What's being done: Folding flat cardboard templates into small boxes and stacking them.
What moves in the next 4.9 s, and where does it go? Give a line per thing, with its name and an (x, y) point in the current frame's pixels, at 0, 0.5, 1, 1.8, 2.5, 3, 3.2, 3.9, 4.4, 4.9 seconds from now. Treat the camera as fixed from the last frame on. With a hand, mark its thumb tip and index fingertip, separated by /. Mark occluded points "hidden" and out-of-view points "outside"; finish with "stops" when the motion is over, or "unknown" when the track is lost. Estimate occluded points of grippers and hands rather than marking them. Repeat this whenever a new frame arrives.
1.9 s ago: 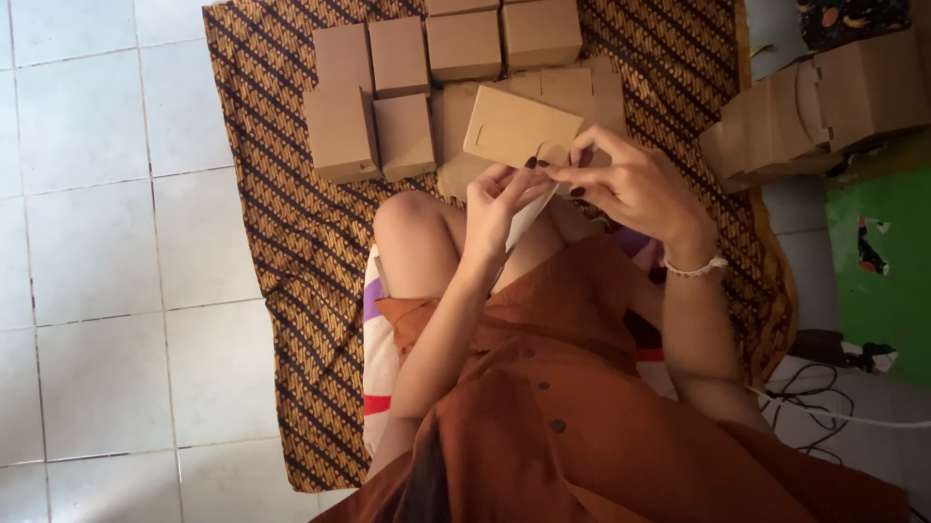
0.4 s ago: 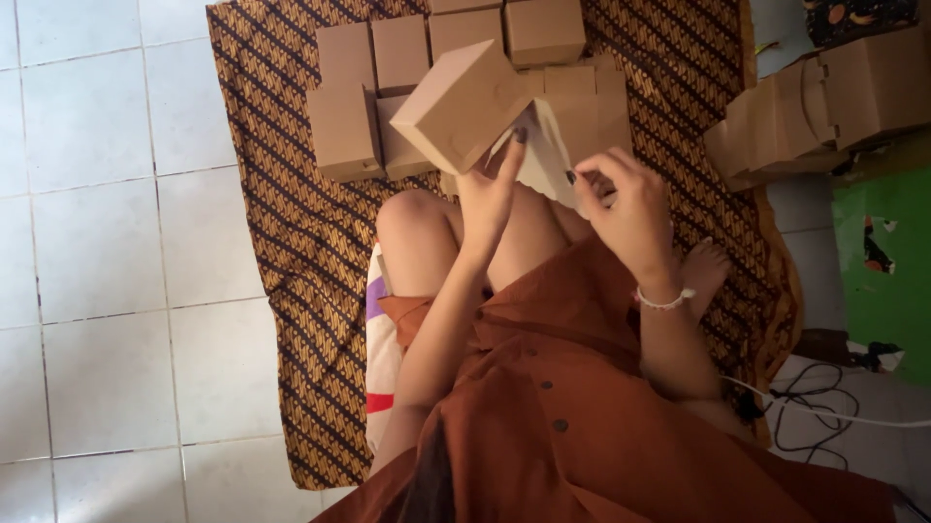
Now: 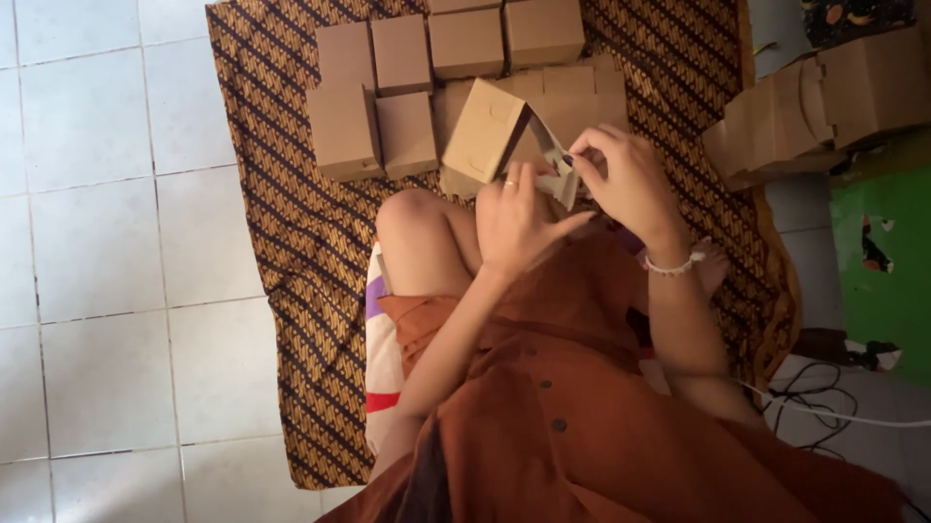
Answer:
brown cardboard box with scalloped flap: (512, 145) (526, 133) (525, 147) (524, 144) (513, 137) (509, 142) (509, 142) (512, 124) (509, 123) (531, 141)
left hand: (592, 221)/(543, 175) (565, 177)/(559, 190) (559, 161)/(571, 180) (557, 161)/(574, 178) (547, 164)/(558, 171) (543, 164)/(552, 160) (546, 164)/(552, 160) (531, 165)/(529, 164) (479, 159)/(465, 155) (424, 163)/(439, 147)
right hand: (576, 156)/(575, 154) (592, 146)/(590, 144) (583, 151)/(588, 154) (571, 161)/(588, 164) (568, 164)/(586, 171) (566, 156)/(582, 165) (564, 151)/(577, 160) (568, 199)/(541, 179) (650, 151)/(650, 103) (596, 136)/(613, 118)

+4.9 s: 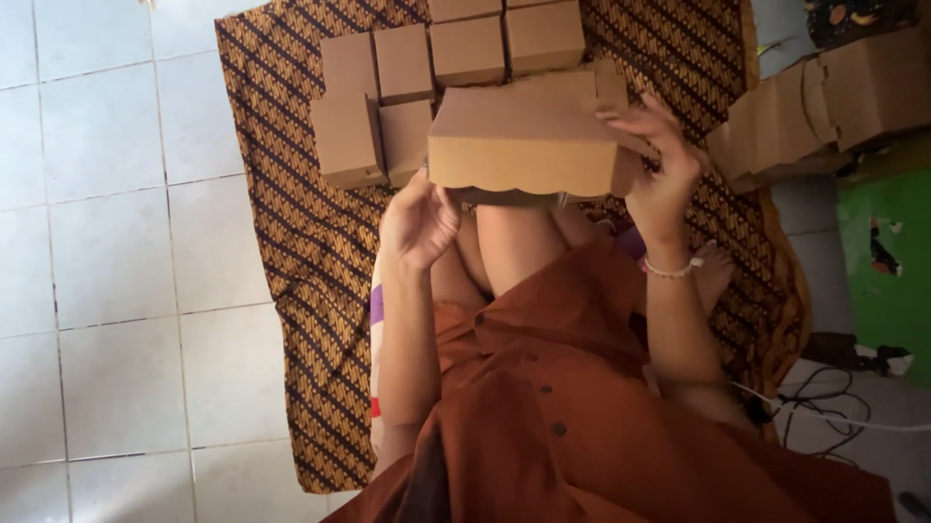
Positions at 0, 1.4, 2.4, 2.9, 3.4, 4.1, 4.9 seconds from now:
brown cardboard box with scalloped flap: (529, 148) (533, 257) (539, 179) (532, 190) (527, 181) (529, 175) (522, 137)
left hand: (426, 172)/(440, 156) (531, 215)/(549, 203) (548, 195)/(557, 175) (558, 194)/(565, 179) (566, 192)/(566, 179) (552, 190)/(556, 168) (549, 163)/(528, 137)
right hand: (595, 143)/(611, 126) (614, 189)/(618, 169) (592, 166)/(595, 166) (586, 167)/(590, 169) (579, 173)/(578, 170) (582, 176)/(580, 176) (551, 194)/(540, 163)

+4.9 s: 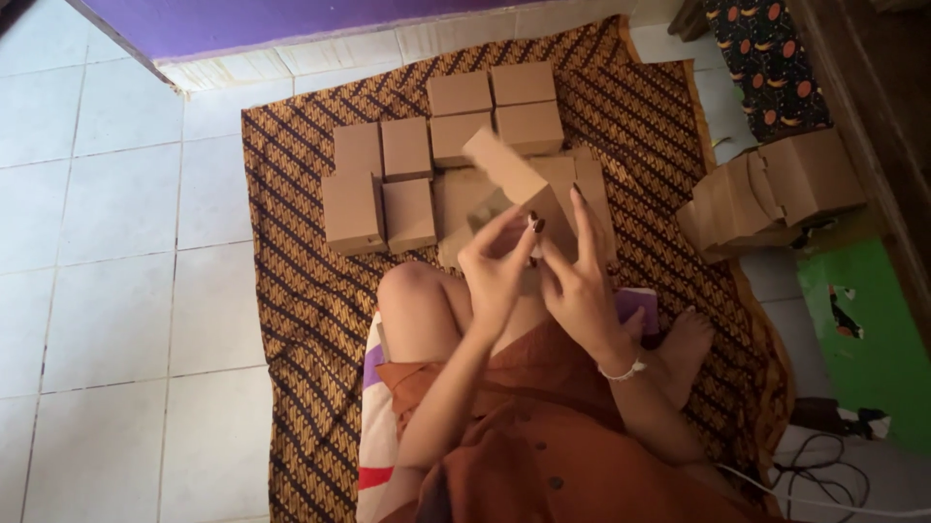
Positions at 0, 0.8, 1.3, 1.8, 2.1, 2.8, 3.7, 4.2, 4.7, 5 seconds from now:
brown cardboard box with scalloped flap: (516, 203) (517, 189) (542, 176) (538, 181) (523, 187) (511, 183) (529, 178) (535, 173) (523, 170) (537, 172)
left hand: (540, 226)/(522, 204) (590, 241)/(598, 234) (489, 210)/(424, 166) (532, 224)/(478, 160) (545, 219)/(488, 153) (531, 223)/(490, 158) (540, 249)/(519, 182) (537, 245)/(523, 182) (555, 276)/(497, 196) (538, 285)/(468, 199)
right hand: (542, 253)/(532, 226) (597, 207)/(625, 157) (635, 201)/(654, 156) (594, 218)/(619, 162) (559, 233)/(574, 184) (540, 235)/(542, 194) (558, 229)/(577, 177) (563, 225)/(572, 175) (543, 228)/(553, 182) (528, 251)/(557, 188)

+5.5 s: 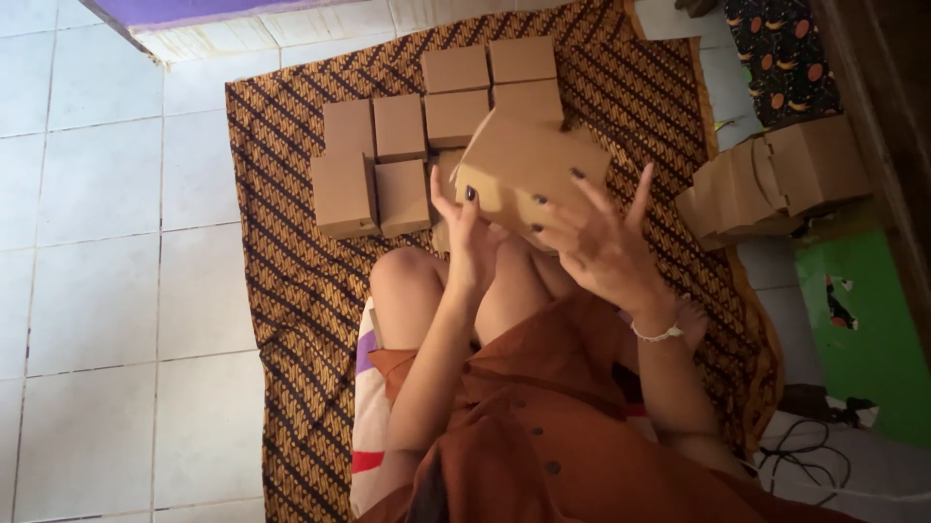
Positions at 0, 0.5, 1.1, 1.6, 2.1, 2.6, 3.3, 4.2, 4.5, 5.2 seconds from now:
brown cardboard box with scalloped flap: (531, 177) (519, 185) (550, 195) (525, 191) (583, 129) (560, 74) (528, 81) (516, 51) stops
left hand: (470, 191)/(426, 170) (487, 213)/(442, 193) (520, 245)/(478, 217) (503, 232)/(462, 201) (529, 252)/(516, 229) (531, 231)/(519, 222) (522, 226)/(513, 221) (517, 237)/(512, 230) (515, 237)/(509, 232) (519, 224)/(513, 222)
right hand: (560, 230)/(541, 228) (561, 240)/(617, 170) (604, 213)/(636, 168) (576, 214)/(601, 169) (626, 147)/(651, 145) (589, 84)/(606, 98) (560, 80)/(570, 93) (523, 82)/(533, 80) (512, 107)/(511, 93) (553, 147)/(559, 124)

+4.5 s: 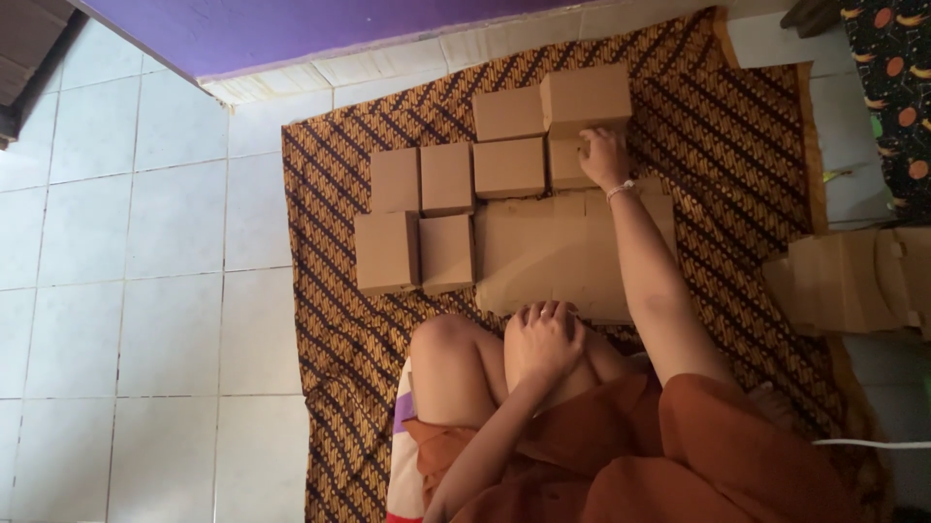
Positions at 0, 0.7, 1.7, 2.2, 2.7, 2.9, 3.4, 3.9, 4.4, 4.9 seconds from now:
brown cardboard box with scalloped flap: (586, 99) (594, 118) stops
brown cardboard box template: (572, 257) (572, 257) (572, 257) (580, 259) (579, 258) (579, 254) (607, 232) (620, 278) (577, 328) (622, 357)
left hand: (577, 323)/(570, 314) (582, 313)/(576, 307) (589, 343)/(584, 333) (580, 342)/(577, 329) (581, 339)/(579, 329) (583, 340)/(580, 329) (586, 347)/(576, 328) (574, 289)/(549, 242) (570, 305)/(562, 253) (573, 341)/(598, 321)
right hand: (581, 152)/(581, 136) (628, 201)/(636, 176) (666, 284)/(686, 288) (680, 272)/(684, 293) (670, 277)/(679, 271) (666, 265)/(676, 263) (704, 250)/(704, 236) (644, 348)/(628, 315) (661, 348)/(646, 311) (698, 288)/(691, 261)

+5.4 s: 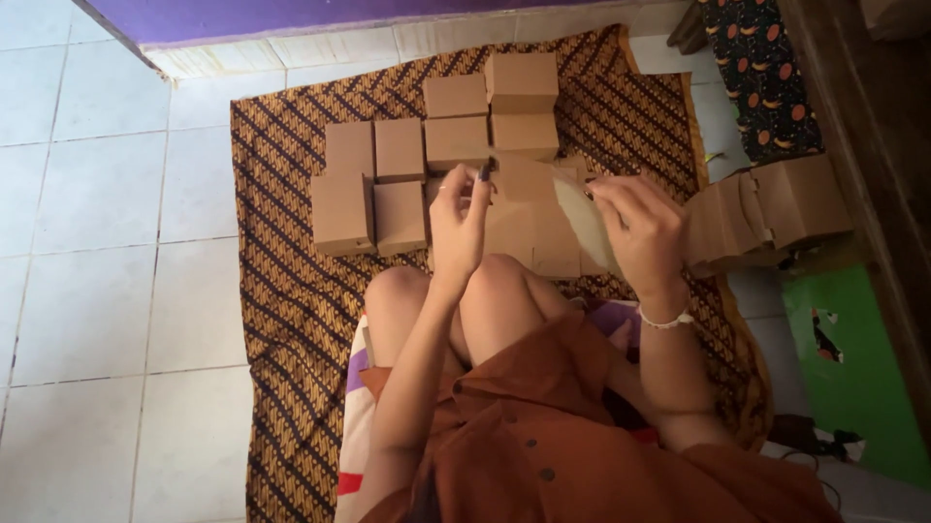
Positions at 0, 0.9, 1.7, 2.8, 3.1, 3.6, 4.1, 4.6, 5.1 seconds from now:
brown cardboard box template: (545, 203) (546, 185) (533, 191) (528, 195) (520, 173) (529, 171) (530, 163) (505, 194) (541, 218)
left hand: (485, 178)/(491, 191) (556, 197)/(547, 182) (555, 195)/(553, 180) (542, 187)/(529, 165) (540, 187)/(527, 161) (526, 178)/(511, 164) (497, 177)/(493, 160) (473, 187)/(465, 167) (557, 280)/(583, 260)
right hand: (598, 187)/(591, 188) (601, 172)/(604, 178) (581, 177)/(587, 184) (562, 176)/(568, 180) (550, 178)/(549, 181) (534, 216)/(525, 188) (549, 227)/(598, 166) (566, 262)/(563, 197) (567, 201)/(564, 190)

